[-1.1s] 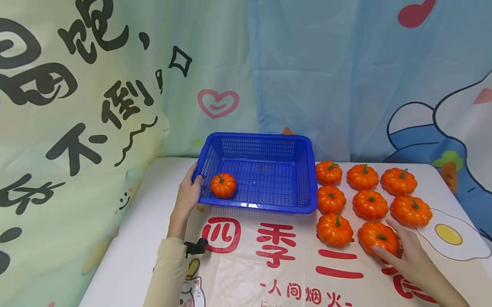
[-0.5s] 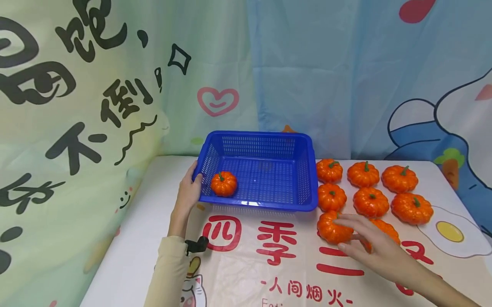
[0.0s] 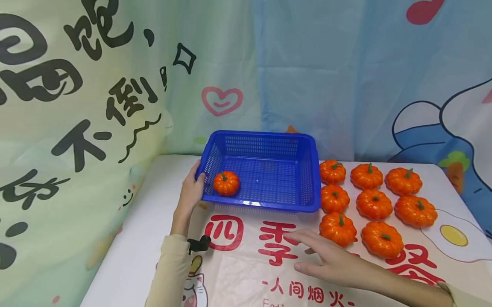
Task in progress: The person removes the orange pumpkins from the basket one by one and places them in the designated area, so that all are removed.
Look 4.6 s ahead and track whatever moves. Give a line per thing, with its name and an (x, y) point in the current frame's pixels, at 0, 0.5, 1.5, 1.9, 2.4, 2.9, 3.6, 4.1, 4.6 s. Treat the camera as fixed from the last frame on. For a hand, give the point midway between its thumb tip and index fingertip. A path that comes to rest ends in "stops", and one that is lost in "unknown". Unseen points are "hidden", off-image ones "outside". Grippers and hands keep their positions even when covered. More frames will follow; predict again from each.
small orange pumpkin: (226, 183) (226, 183) (225, 183) (224, 182) (228, 171) (255, 206) (321, 215) (415, 208) hidden
right hand: (292, 244) (256, 195) (230, 179) (228, 179) (232, 168) (260, 199) (327, 209) (422, 202) unknown

